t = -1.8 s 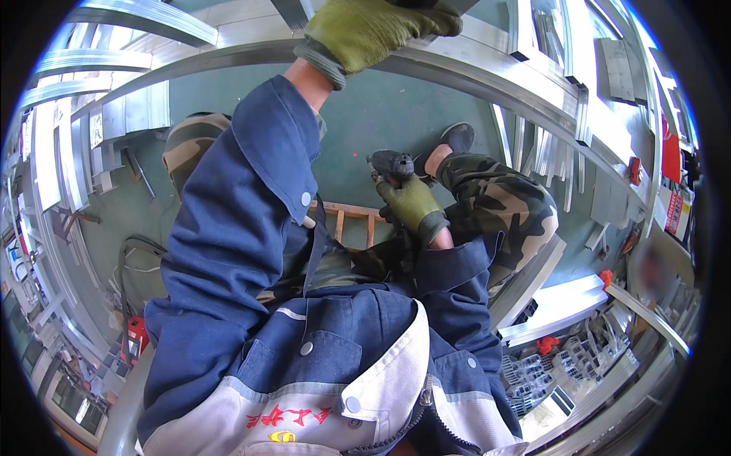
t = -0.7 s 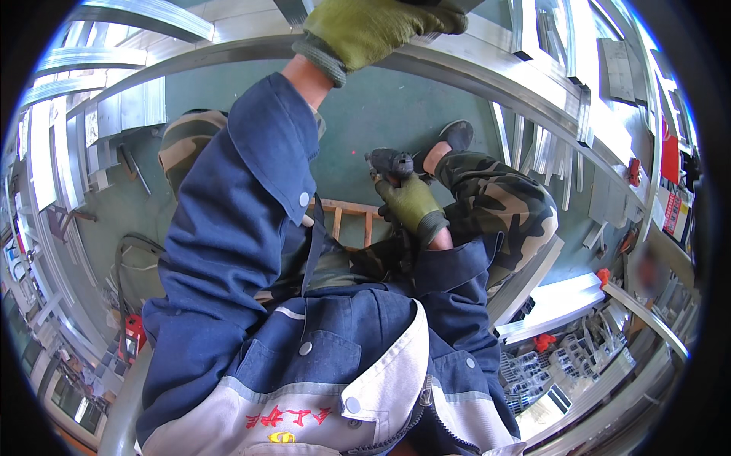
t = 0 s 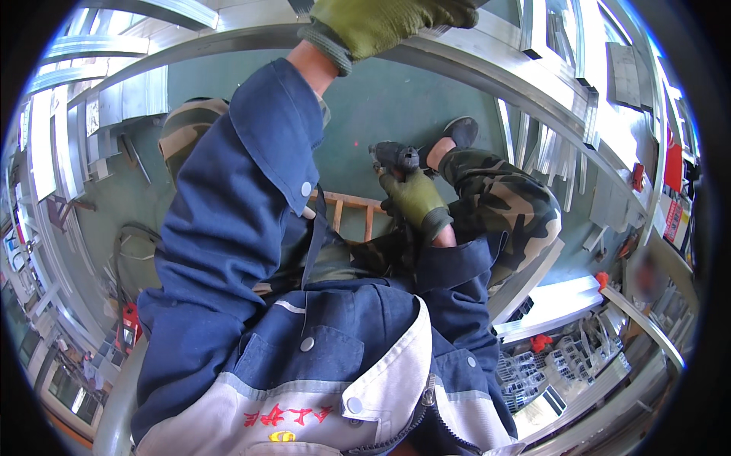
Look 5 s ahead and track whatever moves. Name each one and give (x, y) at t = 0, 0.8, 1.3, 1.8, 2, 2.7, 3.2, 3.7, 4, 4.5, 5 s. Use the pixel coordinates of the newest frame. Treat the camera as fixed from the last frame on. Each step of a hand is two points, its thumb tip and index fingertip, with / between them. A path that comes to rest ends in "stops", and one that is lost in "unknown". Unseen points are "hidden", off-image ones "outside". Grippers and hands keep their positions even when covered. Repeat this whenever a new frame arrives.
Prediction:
handheld laser welding gun: (396, 157) (392, 157) (388, 158) (386, 160) (383, 165) (380, 168) (386, 175) (389, 169) (388, 165) (459, 164) (574, 180)
ribbed aluminium tube: outside outside outside outside outside (247, 58) (322, 72) (299, 64) (173, 21) hidden outside
left hand: (469, 21)/outside (451, 19)/outside (437, 21)/outside (412, 27)/outside (413, 35)/outside (381, 54)/(369, 26) (372, 52)/(362, 27) (363, 38)/(361, 17) (370, 30)/(374, 8) (415, 30)/outside (432, 20)/outside
right hand: (384, 175)/(388, 170) (383, 177)/(388, 171) (381, 178)/(388, 166) (381, 180)/(392, 163) (378, 183)/(394, 163) (371, 188)/(389, 165) (378, 192)/(378, 174) (382, 188)/(382, 162) (381, 187)/(379, 170) (453, 185)/(443, 162) (585, 215)/(537, 205)

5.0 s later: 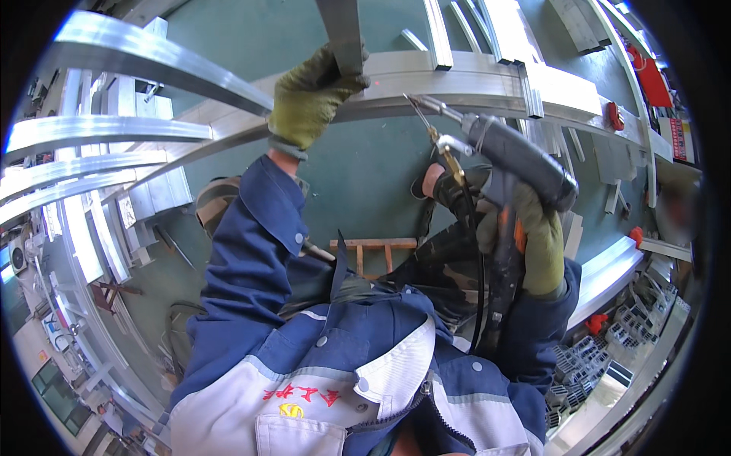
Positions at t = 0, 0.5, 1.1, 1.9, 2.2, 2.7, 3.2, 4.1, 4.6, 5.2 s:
handheld laser welding gun: (512, 160) (482, 130) (473, 130) (478, 131) (473, 130) (469, 128) (461, 129) (464, 134) (466, 142) (487, 156)
ribbed aluminium tube: (340, 28) (356, 56) (335, 38) (302, 14) (301, 10) (300, 11) (304, 10) (300, 10) (299, 11) (327, 25)
left hand: (360, 83)/(352, 45) (365, 83)/(355, 43) (360, 68)/(354, 35) (353, 82)/(341, 41) (354, 83)/(340, 44) (352, 83)/(338, 47) (354, 84)/(342, 42) (352, 86)/(339, 42) (350, 84)/(338, 44) (360, 81)/(352, 42)
right hand: (530, 185)/(492, 195) (491, 151)/(470, 156) (494, 144)/(469, 159) (483, 147)/(457, 143) (473, 151)/(448, 148) (464, 152)/(442, 134) (449, 157)/(436, 136) (451, 158)/(437, 133) (452, 172)/(437, 147) (475, 191)/(464, 169)

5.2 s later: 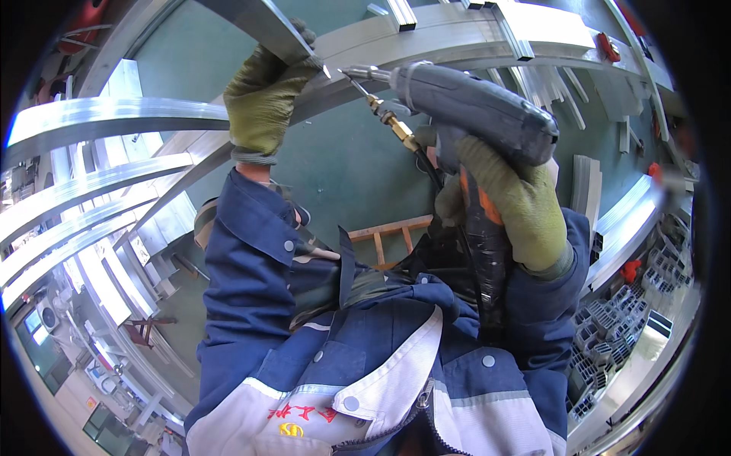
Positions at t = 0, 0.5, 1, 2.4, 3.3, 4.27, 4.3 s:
handheld laser welding gun: (471, 112) (467, 153) (358, 176) (295, 181) (296, 181) (315, 191) (317, 191)
ribbed aluminium tube: (263, 21) outside outside outside outside outside outside
left hand: (315, 66)/(295, 29) (307, 49)/(291, 6) outside outside (310, 2)/outside outside outside
right hand: (464, 155)/(448, 132) (470, 200)/(454, 160) (352, 236)/(364, 156) (298, 226)/(330, 134) (300, 229)/(328, 133) (318, 248)/(345, 146) (320, 247)/(346, 146)

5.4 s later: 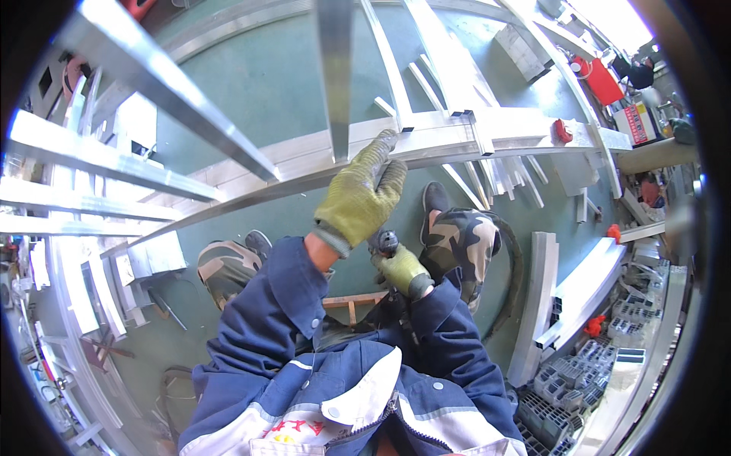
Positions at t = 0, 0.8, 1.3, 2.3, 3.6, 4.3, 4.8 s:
handheld laser welding gun: (386, 243) (402, 237) (401, 230) (410, 226) stops
ribbed aluminium tube: (386, 59) (383, 66) (398, 53) (409, 64) (419, 77) (417, 88) (418, 89)
left hand: (397, 167)/(392, 139) (398, 108)/(376, 100) (408, 109)/(388, 84) (411, 131)/(405, 97) (411, 133)/(400, 102) stops
right hand: (374, 258)/(379, 249) (402, 250)/(398, 249) (400, 246)/(397, 245) (408, 241)/(404, 236) (410, 242)/(408, 240) (410, 243)/(410, 242) (409, 242)/(412, 247)

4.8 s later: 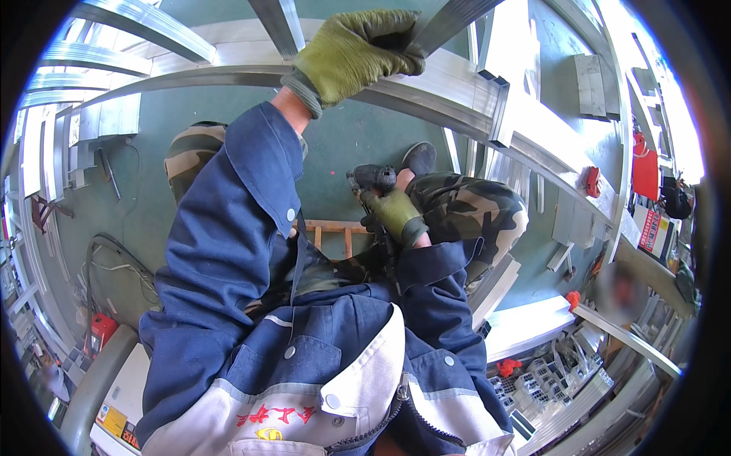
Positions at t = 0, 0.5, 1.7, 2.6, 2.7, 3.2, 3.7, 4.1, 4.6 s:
ribbed aluminium tube: (455, 19) (449, 29) (436, 37) stops

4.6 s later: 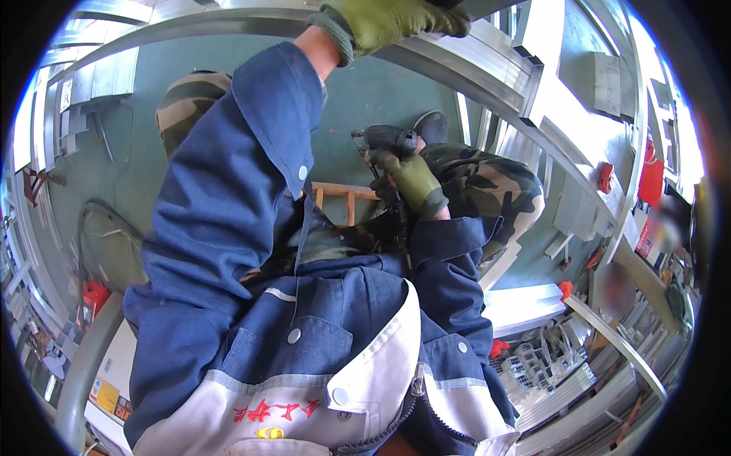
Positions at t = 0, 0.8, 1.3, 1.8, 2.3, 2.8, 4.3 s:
handheld laser welding gun: (389, 139) (558, 180) (536, 135) (534, 131) (529, 130) (531, 132) (500, 174)
ribbed aluminium tube: (482, 7) outside hidden hidden hidden outside hidden
left hand: (459, 31)/outside (432, 31)/outside (411, 31)/outside (418, 28)/outside (419, 34)/outside stops
right hand: (378, 155)/(373, 149) (555, 212)/(534, 183) (530, 161)/(506, 139) (527, 156)/(500, 134) (517, 153)/(498, 126) (521, 154)/(501, 123) (489, 208)/(474, 180)

